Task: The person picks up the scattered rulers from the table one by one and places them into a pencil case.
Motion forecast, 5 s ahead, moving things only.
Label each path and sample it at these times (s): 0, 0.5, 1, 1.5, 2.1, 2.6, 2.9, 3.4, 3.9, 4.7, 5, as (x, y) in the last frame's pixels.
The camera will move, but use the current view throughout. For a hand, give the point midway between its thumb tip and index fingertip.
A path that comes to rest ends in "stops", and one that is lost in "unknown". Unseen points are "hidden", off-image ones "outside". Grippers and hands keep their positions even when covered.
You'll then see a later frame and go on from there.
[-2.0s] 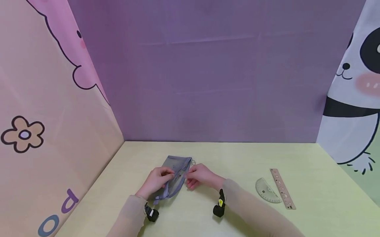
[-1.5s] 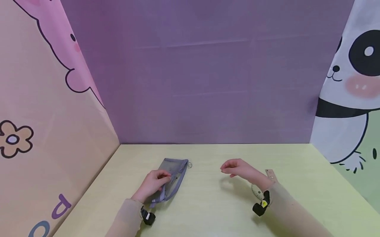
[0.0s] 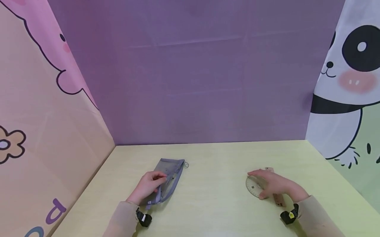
clear plastic protractor: (255, 187) (253, 186) (254, 186) (256, 182) (251, 178) (251, 174) (252, 174) (252, 173) (250, 174) (249, 174) (247, 174)
right hand: (246, 183) (244, 181) (246, 179) (246, 172) (243, 165) (245, 165) (246, 164) (247, 163) (246, 165) stops

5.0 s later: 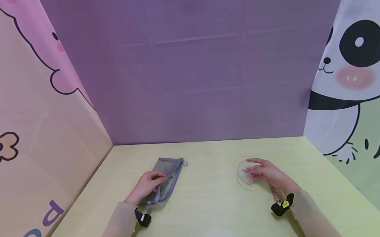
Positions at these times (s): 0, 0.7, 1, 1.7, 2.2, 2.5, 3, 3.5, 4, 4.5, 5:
clear plastic protractor: (246, 172) (236, 168) (229, 167) (200, 169) (185, 171) (179, 171) (171, 174) hidden hidden hidden hidden
right hand: (242, 164) (232, 159) (225, 158) (198, 164) (184, 165) (177, 166) (169, 170) (166, 175) (184, 173) (229, 169) (255, 169)

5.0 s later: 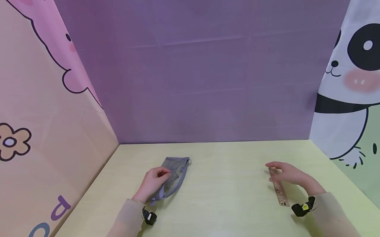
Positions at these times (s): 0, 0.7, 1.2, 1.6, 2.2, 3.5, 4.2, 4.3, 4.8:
pink patterned straight ruler: (278, 186) (277, 184) (277, 184) (277, 184) (276, 183) (273, 177) (263, 173) (257, 174) (240, 173)
right hand: (260, 171) (266, 173) (264, 174) (264, 171) (264, 167) (264, 167) (253, 163) (248, 163) (231, 164)

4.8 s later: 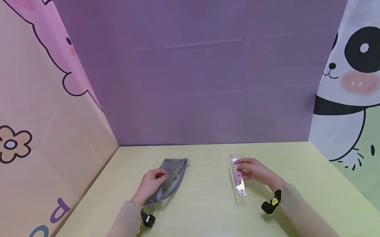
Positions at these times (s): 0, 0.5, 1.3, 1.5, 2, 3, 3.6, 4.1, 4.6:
pink patterned straight ruler: (238, 175) (228, 174) (207, 174) (202, 174) (193, 176) (180, 178) (172, 180) (171, 180) hidden
right hand: (230, 166) (221, 164) (202, 164) (198, 166) (189, 168) (178, 169) (170, 171) (171, 172) (182, 168)

